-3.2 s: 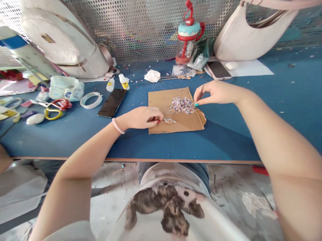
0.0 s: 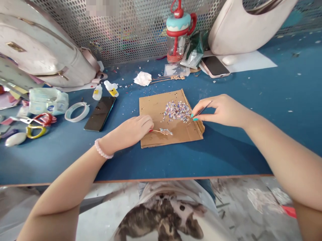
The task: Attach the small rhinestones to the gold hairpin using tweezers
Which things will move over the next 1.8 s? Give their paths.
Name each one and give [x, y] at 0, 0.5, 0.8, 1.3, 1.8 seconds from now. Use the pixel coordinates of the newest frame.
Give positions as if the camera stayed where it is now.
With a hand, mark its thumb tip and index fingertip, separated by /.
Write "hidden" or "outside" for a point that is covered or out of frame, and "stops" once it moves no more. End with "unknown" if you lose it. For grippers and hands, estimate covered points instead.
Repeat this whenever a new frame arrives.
metal tweezers: [201, 110] [201, 109] [202, 97] [194, 107] [192, 101]
gold hairpin: [164, 132] [166, 129] [167, 127] [160, 124] [153, 136]
brown cardboard sheet: [170, 119] [170, 119] [170, 119] [160, 125] [157, 127]
left hand: [150, 128]/[148, 131] [151, 128]/[150, 131] [153, 128]/[154, 131] [147, 124]/[148, 128] [139, 132]/[141, 137]
right hand: [193, 116]/[193, 117] [194, 116]/[193, 116] [191, 102]/[194, 101] [190, 111]/[190, 109] [187, 104]/[188, 101]

